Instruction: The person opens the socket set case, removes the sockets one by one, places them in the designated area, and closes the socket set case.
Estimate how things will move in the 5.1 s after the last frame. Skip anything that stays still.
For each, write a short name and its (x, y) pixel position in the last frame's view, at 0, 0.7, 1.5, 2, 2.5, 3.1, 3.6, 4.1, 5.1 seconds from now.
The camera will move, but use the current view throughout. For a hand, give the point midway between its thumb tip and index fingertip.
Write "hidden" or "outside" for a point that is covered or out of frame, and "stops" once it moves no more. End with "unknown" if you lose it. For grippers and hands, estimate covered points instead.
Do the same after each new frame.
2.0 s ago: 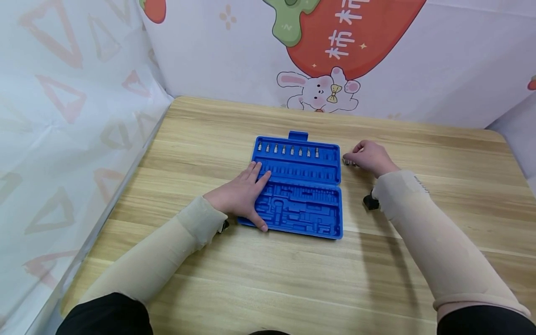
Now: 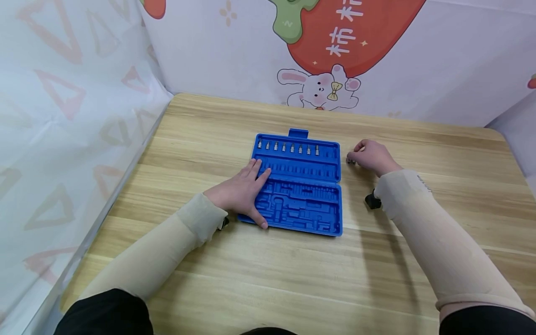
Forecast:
small silver bit socket: (317, 151) (317, 151) (317, 151) (316, 152) (317, 152) (317, 152) (323, 142) (352, 144) (360, 160)
right hand: (353, 155) (352, 149) (323, 144) (318, 147) (318, 147) (319, 147) (324, 134) (353, 137) (362, 155)

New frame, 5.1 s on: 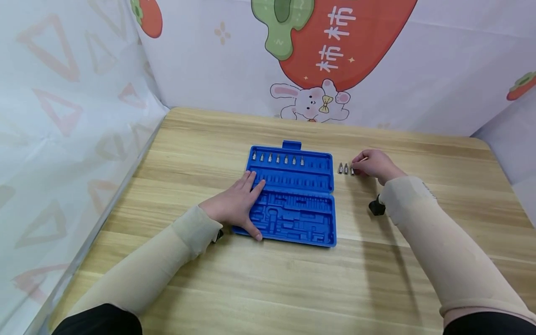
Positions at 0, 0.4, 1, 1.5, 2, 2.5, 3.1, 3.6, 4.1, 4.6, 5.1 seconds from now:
small silver bit socket: (302, 162) (302, 162) (302, 162) (302, 162) (302, 162) (302, 162) (302, 162) (302, 162) (303, 162) (307, 156) (331, 157)
right hand: (353, 166) (353, 166) (353, 167) (352, 166) (349, 156) (313, 150) (303, 157) (304, 155) (304, 158) (309, 150) (332, 150)

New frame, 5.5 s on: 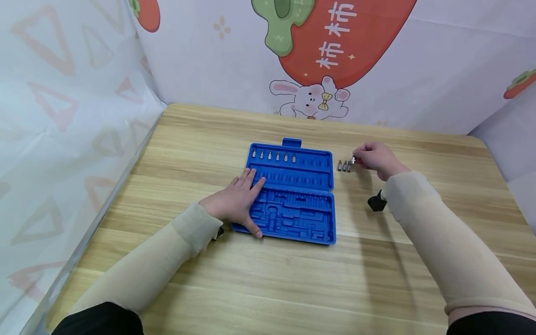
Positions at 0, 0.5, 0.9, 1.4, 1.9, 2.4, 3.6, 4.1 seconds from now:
right hand: (354, 154) (359, 162) (357, 164) (355, 165) (355, 165) (356, 165) (310, 147) (301, 154)

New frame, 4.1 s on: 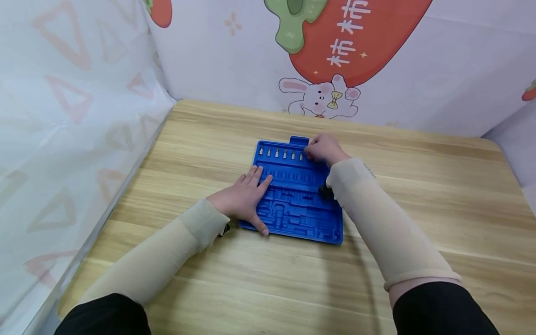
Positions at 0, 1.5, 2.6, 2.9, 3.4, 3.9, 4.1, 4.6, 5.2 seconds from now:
small silver bit socket: (301, 156) (302, 158) (329, 154) (339, 156) (358, 158) (369, 160) (373, 164) (372, 169) (367, 168)
right hand: (308, 153) (304, 153) (331, 148) (340, 150) (359, 152) (370, 156) (373, 160) (373, 166) (369, 166)

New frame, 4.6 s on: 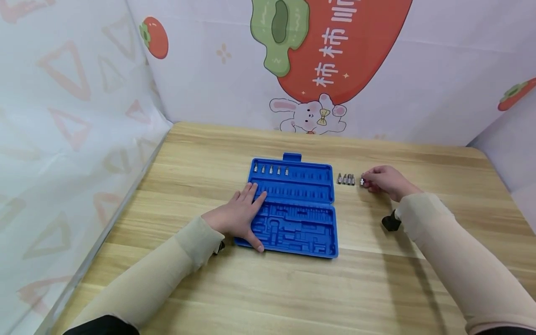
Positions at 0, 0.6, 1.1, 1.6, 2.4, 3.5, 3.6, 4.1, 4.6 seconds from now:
small silver bit socket: (286, 172) (286, 172) (286, 172) (286, 172) (286, 172) (286, 172) (286, 171) (286, 171) (288, 161)
right hand: (363, 178) (360, 179) (360, 180) (361, 179) (326, 156) (288, 170) (289, 169) (286, 165) (292, 155)

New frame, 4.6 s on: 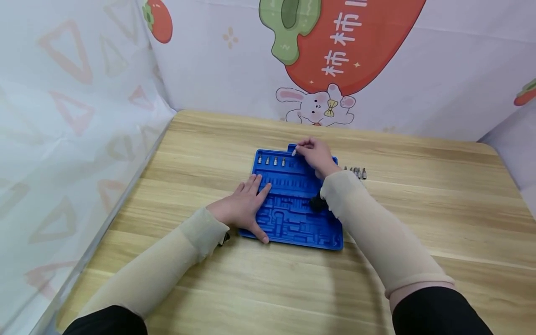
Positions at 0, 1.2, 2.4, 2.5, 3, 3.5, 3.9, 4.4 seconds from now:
small silver bit socket: (294, 153) (364, 160) (370, 174) stops
right hand: (298, 147) (365, 153) (370, 169) (370, 169) (370, 170) (369, 171) (370, 170) (349, 148)

